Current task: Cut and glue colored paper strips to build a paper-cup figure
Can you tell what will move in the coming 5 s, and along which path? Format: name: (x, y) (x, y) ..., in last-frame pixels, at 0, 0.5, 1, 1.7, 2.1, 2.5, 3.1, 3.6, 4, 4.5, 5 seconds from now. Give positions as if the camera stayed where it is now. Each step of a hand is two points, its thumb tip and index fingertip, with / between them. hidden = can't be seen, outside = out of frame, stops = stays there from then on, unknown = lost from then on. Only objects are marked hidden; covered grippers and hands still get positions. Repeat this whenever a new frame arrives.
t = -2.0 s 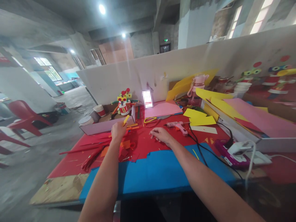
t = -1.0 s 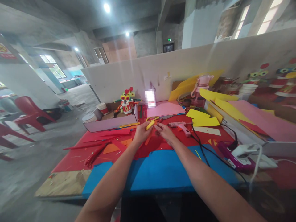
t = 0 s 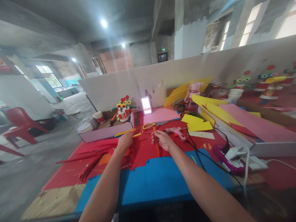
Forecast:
yellow paper strips: (134, 136) (145, 141) (137, 131) (141, 131) (138, 131) (134, 130) (142, 133) (141, 133) (141, 132) (140, 132) (129, 128)
orange paper strips: (156, 141) (160, 143) (153, 140) (156, 143) (153, 142) (150, 144) (152, 146) (154, 145) (156, 144) (155, 146) (158, 140)
left hand: (130, 138)/(135, 134) (144, 143)/(155, 139) (147, 130)/(146, 130) (151, 134)/(147, 136) (148, 133)/(144, 136) (146, 135)/(143, 136) (149, 137)/(146, 139) (149, 137)/(146, 140) (151, 135)/(147, 136) (151, 135)/(147, 139) (137, 129)/(137, 131)
right hand: (153, 132)/(153, 134) (153, 129)/(153, 134) (149, 136)/(147, 134) (148, 131)/(147, 133) (149, 130)/(146, 135) (147, 135)/(148, 138) (148, 133)/(147, 136) (149, 139)/(147, 138) (149, 139)/(146, 134) (148, 139)/(146, 135) (152, 134)/(152, 135)

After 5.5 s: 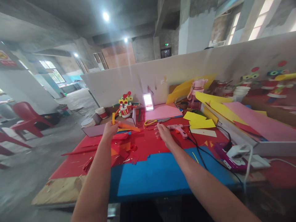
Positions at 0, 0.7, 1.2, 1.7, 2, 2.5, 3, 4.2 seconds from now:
yellow paper strips: (113, 120) (135, 117) (131, 114) (137, 124) (142, 126) (136, 123) (143, 126) (150, 132)
orange paper strips: (127, 126) (124, 129) (120, 132) stops
red paper strip: hidden hidden (149, 134) (151, 138) (150, 135) (154, 131) (153, 133) (157, 141)
left hand: (122, 123)/(120, 123) (132, 121)/(132, 121) (143, 116)/(139, 117) (145, 133)/(150, 122) (152, 134)/(156, 127) (138, 128)/(140, 126) (152, 129)/(152, 130) (146, 131)/(152, 127)
right hand: (157, 123)/(155, 128) (153, 128)/(153, 131) (151, 127)/(145, 135) (148, 136)/(147, 141) (148, 136)/(148, 143) (152, 129)/(150, 133) (151, 129)/(151, 134) (153, 128)/(148, 134)

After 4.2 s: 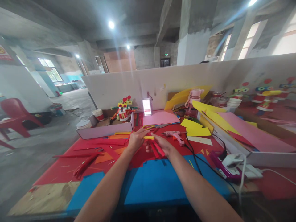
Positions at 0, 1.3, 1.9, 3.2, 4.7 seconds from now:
yellow paper strips: (148, 138) (139, 129) (147, 134) (145, 133) (144, 132)
red paper strip: (155, 147) (145, 130) (155, 128) (159, 127) (155, 131)
left hand: (144, 136)/(151, 132) (148, 131)/(144, 133) (151, 142)/(151, 142) (154, 139)/(152, 141) (153, 137)/(151, 138)
right hand: (151, 134)/(146, 139) (148, 139)/(146, 139) (153, 130)/(153, 134) (161, 124)/(163, 120) (159, 126)/(156, 127)

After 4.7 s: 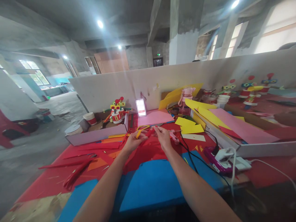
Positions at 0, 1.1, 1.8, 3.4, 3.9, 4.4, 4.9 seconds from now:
yellow paper strips: (138, 134) (137, 133) (137, 133) hidden (131, 131) (121, 130) (131, 135)
red paper strip: (150, 133) (146, 133) (145, 134) (140, 134) (142, 133) (140, 135) (144, 135)
right hand: (153, 127)/(150, 128) (146, 134)/(142, 132) (146, 132)/(142, 131) (148, 133)/(148, 133) (145, 136)/(145, 136) (145, 137)/(146, 137) (146, 135)/(146, 136)

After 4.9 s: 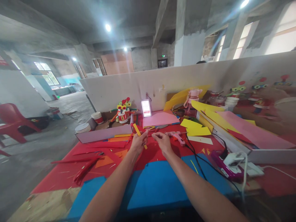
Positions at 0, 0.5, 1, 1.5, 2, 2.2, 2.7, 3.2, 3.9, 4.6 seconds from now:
yellow paper strips: (139, 134) (129, 132) (141, 131) (138, 128) (132, 141) stops
red paper strip: (150, 134) (146, 134) (150, 130) (156, 131) (159, 126) (161, 125) (165, 123) (163, 124) (160, 126) (167, 122)
scissors with red and yellow handles: (155, 128) (155, 128) (155, 128) (155, 128) (154, 127) (155, 127) (142, 131) (154, 142) (152, 139) (144, 138)
left hand: (149, 131)/(147, 134) (137, 127)/(137, 127) (149, 131)/(148, 135) (144, 130)/(143, 129) (153, 132)/(154, 129) (152, 134)/(155, 128) (146, 140)/(146, 130) (153, 153)/(160, 144) (152, 148)/(159, 149) (141, 145)/(146, 139)
right hand: (152, 135)/(152, 136) (152, 135)/(152, 136) (153, 133)/(151, 126) (155, 131)/(154, 133) (160, 127)/(159, 130) (162, 127)/(161, 129) (166, 124)/(166, 126) (164, 125)/(164, 127) (161, 127)/(161, 130) (167, 124)/(167, 124)

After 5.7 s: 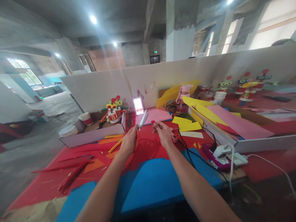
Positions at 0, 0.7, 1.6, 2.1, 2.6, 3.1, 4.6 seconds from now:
red paper strip: (153, 123) (155, 124) (155, 124) (155, 122) (160, 122) (150, 133) (145, 162)
scissors with red and yellow handles: (139, 128) (144, 131) (145, 131) (139, 131) (140, 137) (142, 135) (141, 134)
left hand: (136, 135)/(139, 126) (139, 139)/(143, 131) (139, 140)/(144, 131) (137, 137)/(139, 130) (139, 143)/(139, 140) (148, 135)/(150, 139) (142, 138)/(141, 141)
right hand: (154, 123)/(153, 124) (154, 123)/(153, 124) (154, 124)/(153, 124) (154, 123)/(153, 123) (160, 120)/(158, 121) (148, 129)/(148, 133) (141, 146)/(147, 150)

